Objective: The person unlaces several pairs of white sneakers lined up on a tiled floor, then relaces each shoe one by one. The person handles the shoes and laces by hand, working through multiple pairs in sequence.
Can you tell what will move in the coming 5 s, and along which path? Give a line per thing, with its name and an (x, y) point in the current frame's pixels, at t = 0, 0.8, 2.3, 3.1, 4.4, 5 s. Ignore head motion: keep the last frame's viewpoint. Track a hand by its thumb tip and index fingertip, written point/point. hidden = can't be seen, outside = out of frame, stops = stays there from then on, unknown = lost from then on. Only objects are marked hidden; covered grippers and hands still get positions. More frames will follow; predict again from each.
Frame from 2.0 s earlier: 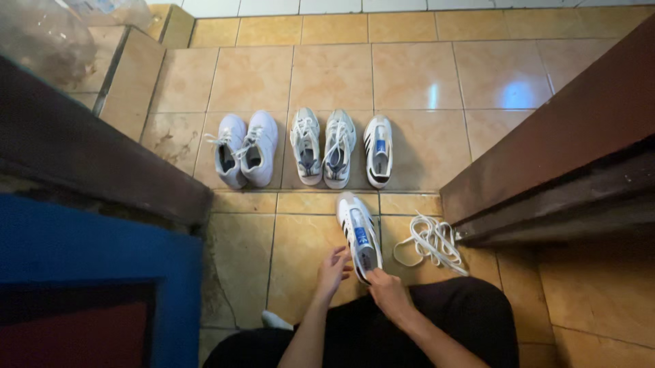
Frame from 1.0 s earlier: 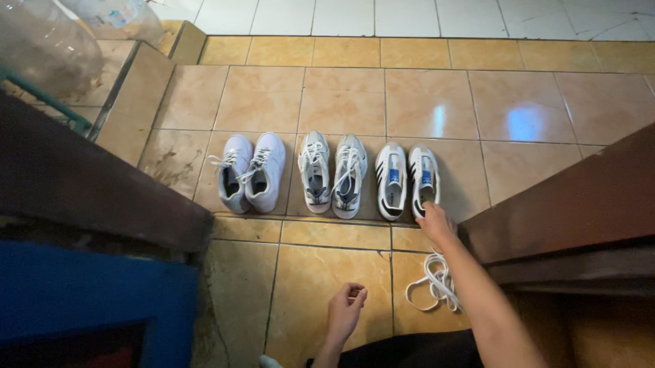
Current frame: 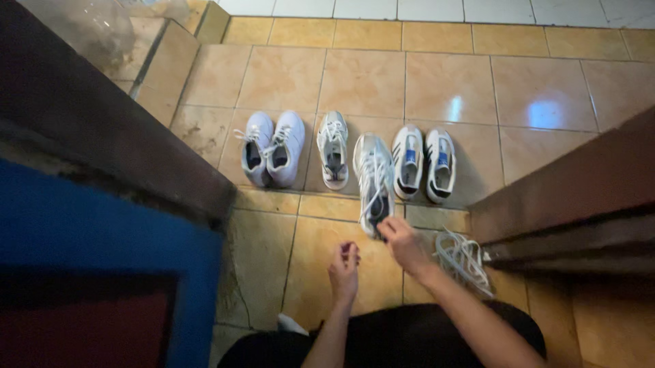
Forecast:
white and silver running shoe: (375, 186) (379, 246) (374, 249) (377, 247) (375, 243) (377, 241)
white running shoe lace: (375, 176) (379, 243) (376, 231) (376, 241) (366, 242) (380, 231)
left hand: (354, 246)/(355, 244) (372, 267)/(369, 268) (378, 247)/(376, 239) (330, 265)/(323, 267) (390, 275)/(394, 261) (390, 278)/(396, 263)
right hand: (389, 237)/(380, 228) (379, 288)/(387, 273) (389, 244)/(382, 236) (441, 263)/(453, 263) (375, 235)/(366, 233) (385, 192)/(386, 193)

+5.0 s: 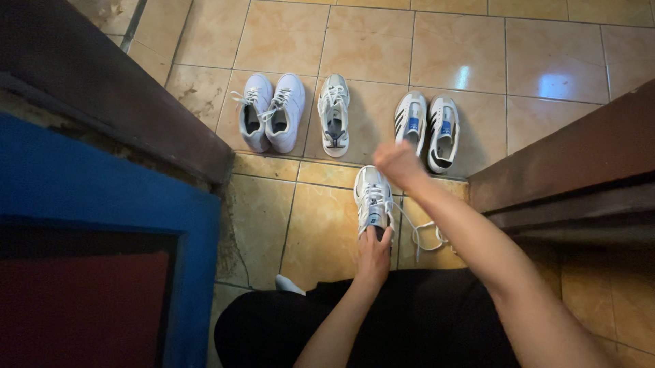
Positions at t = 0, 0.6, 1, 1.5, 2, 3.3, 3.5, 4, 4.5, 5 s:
white running shoe lace: (377, 199) (367, 208) (378, 196) (349, 233) (372, 209) (373, 199) (378, 201) (376, 201) (379, 195) (373, 203)
right hand: (385, 161)/(385, 162) (368, 207)/(369, 207) (381, 149)/(381, 150) (345, 220)/(335, 208) (387, 212)/(390, 209) (381, 175)/(383, 173) (390, 173)/(389, 170) (389, 208)/(390, 206) (435, 132)/(431, 141) (403, 240)/(412, 235)

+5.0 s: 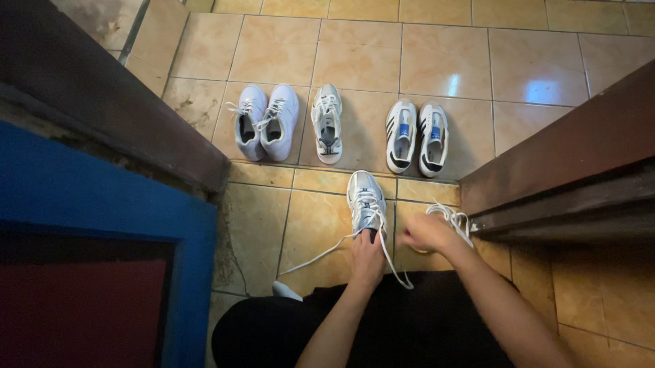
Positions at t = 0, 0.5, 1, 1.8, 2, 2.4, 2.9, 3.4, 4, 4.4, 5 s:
white running shoe lace: (367, 206) (357, 224) (358, 218) (357, 215) (367, 203) (365, 204) (360, 197) (363, 202) stops
right hand: (397, 242)/(406, 237) (361, 212)/(364, 209) (364, 210)/(362, 211) (359, 201)/(362, 198) (358, 153)/(361, 153) (357, 188)/(352, 186) (364, 133)/(363, 131) (379, 204)/(380, 202) (381, 193)/(382, 190) (377, 203)/(384, 209) (381, 182)/(381, 185)

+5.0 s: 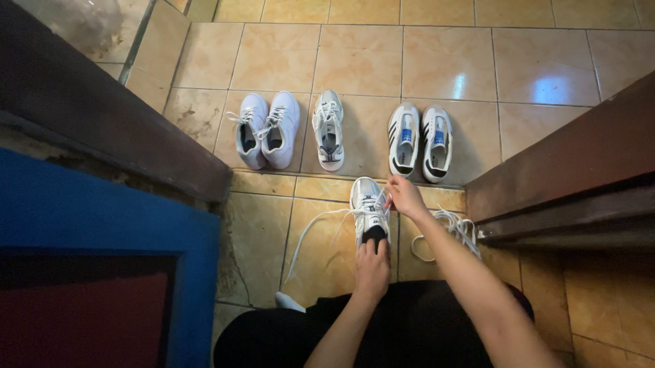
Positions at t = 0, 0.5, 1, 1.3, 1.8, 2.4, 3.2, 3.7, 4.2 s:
white running shoe lace: (369, 209) (370, 207) (367, 207) (370, 206) (370, 208) (359, 219) (358, 212) (363, 210) (368, 210)
right hand: (384, 189)/(385, 191) (392, 178)/(396, 168) (385, 204)/(385, 204) (424, 158)/(418, 161) (394, 227)/(395, 224) (365, 217)/(360, 218) (364, 205)/(362, 204) (370, 196)/(364, 194) (369, 179)/(360, 173)

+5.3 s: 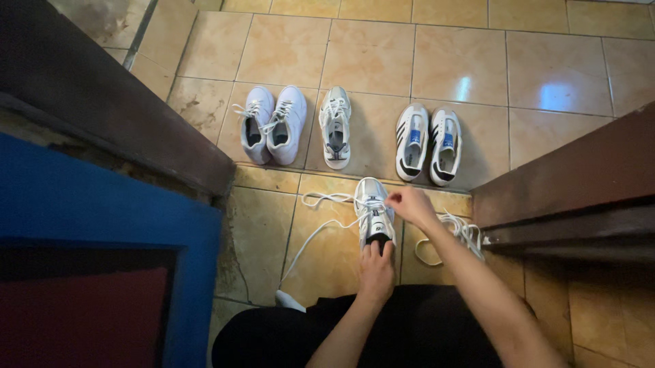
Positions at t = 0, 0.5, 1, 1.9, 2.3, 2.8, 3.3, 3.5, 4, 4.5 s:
right hand: (385, 203)/(388, 200) (384, 193)/(385, 189) (383, 208)/(391, 208) (396, 188)/(411, 184) (415, 167)/(408, 172) (435, 268)/(434, 276) (369, 204)/(367, 204) (367, 202)/(369, 200) (367, 204)/(366, 204) (376, 186)/(367, 185)

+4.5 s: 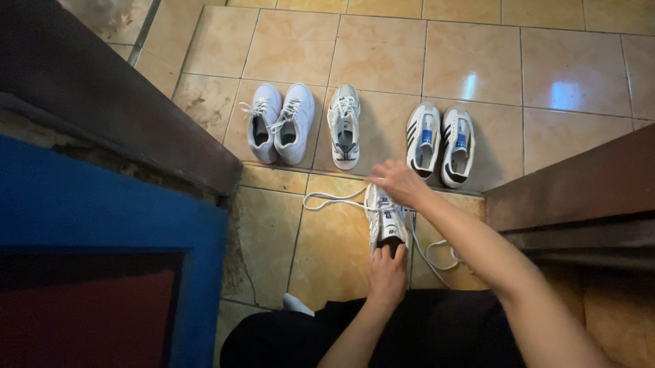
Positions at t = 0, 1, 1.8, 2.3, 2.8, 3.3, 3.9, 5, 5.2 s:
left hand: (403, 260)/(403, 250) (403, 260)/(402, 249) (405, 259)/(403, 251) (403, 259)/(402, 251) (401, 261)/(401, 251) (396, 271)/(398, 257) (404, 271)/(403, 261) stops
right hand: (386, 186)/(378, 185) (376, 195)/(380, 197) (394, 203)/(398, 200) (394, 197)/(394, 193) (390, 204)/(395, 205) (394, 202)/(402, 208) (414, 154)/(414, 152) (402, 206)/(402, 207) (440, 165)/(436, 170)

